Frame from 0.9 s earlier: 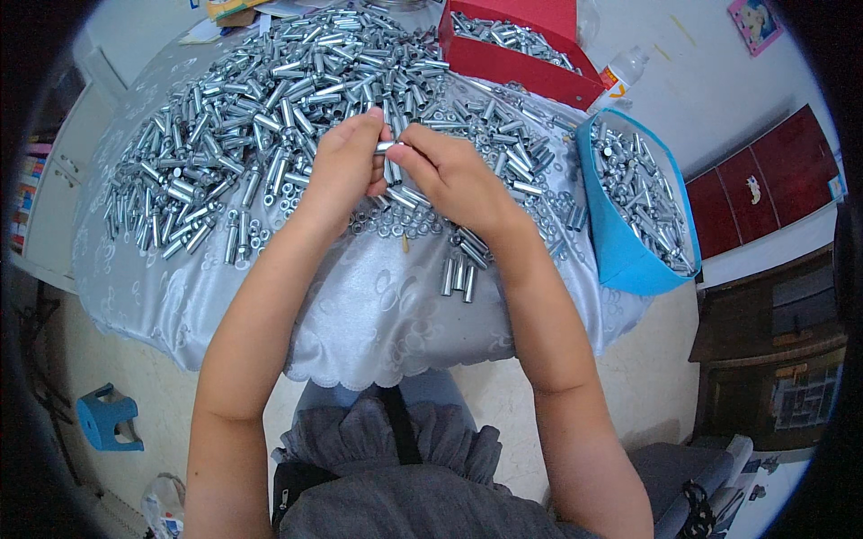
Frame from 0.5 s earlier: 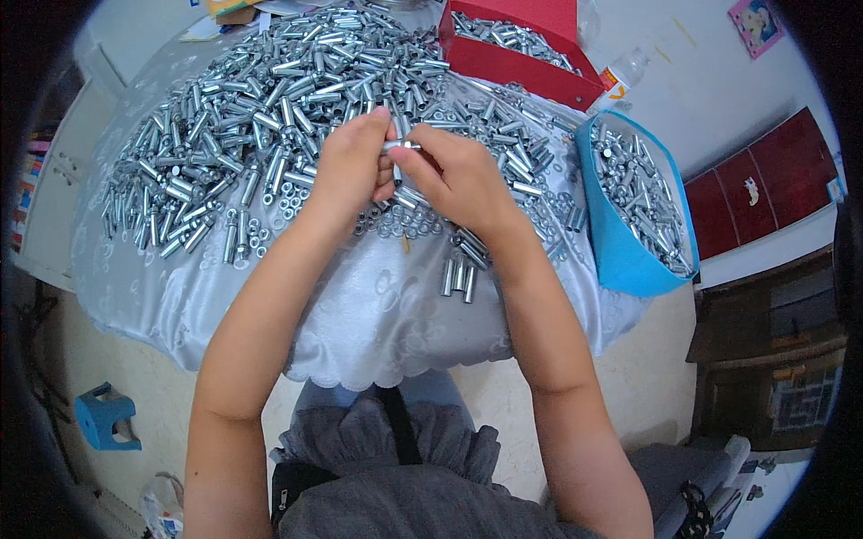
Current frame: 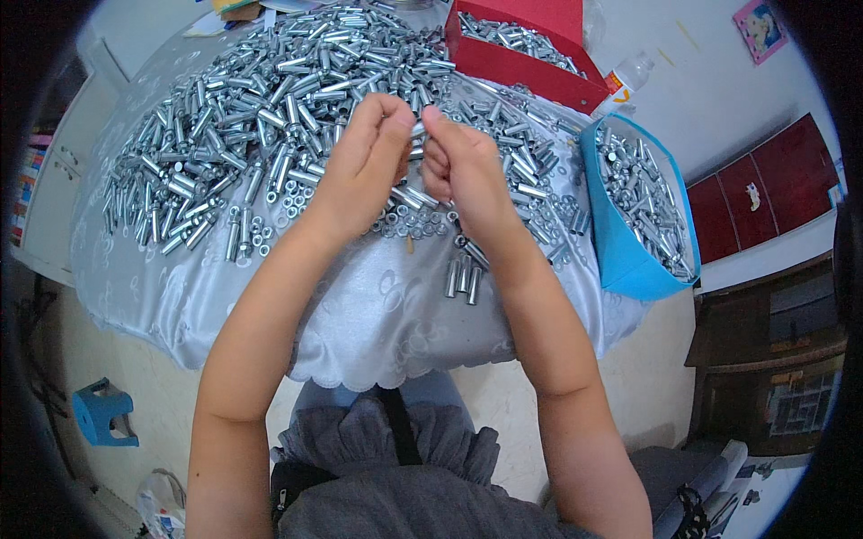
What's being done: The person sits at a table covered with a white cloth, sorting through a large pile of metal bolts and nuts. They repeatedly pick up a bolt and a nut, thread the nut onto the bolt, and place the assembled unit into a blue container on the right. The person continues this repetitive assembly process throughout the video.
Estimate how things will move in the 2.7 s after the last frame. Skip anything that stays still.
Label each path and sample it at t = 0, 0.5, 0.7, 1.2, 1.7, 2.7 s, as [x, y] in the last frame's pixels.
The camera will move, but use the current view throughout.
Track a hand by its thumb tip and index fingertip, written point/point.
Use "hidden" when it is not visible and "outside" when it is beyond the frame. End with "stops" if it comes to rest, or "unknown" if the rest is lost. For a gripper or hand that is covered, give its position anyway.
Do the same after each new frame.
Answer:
silver expansion bolt with nut: [413, 132] [394, 124] hidden hidden hidden hidden
silver metal sleeve: [405, 199] [405, 199] [405, 199] [406, 198] [408, 199] [399, 161]
left hand: [405, 114]/[413, 125] [415, 133]/[412, 134] [254, 73]/[269, 76] [403, 205]/[411, 187] [406, 207]/[413, 195] [433, 159]/[421, 131]
right hand: [434, 107]/[431, 154] [500, 89]/[496, 116] [515, 89]/[513, 118] [447, 148]/[443, 127] [444, 146]/[445, 126] [444, 109]/[446, 76]

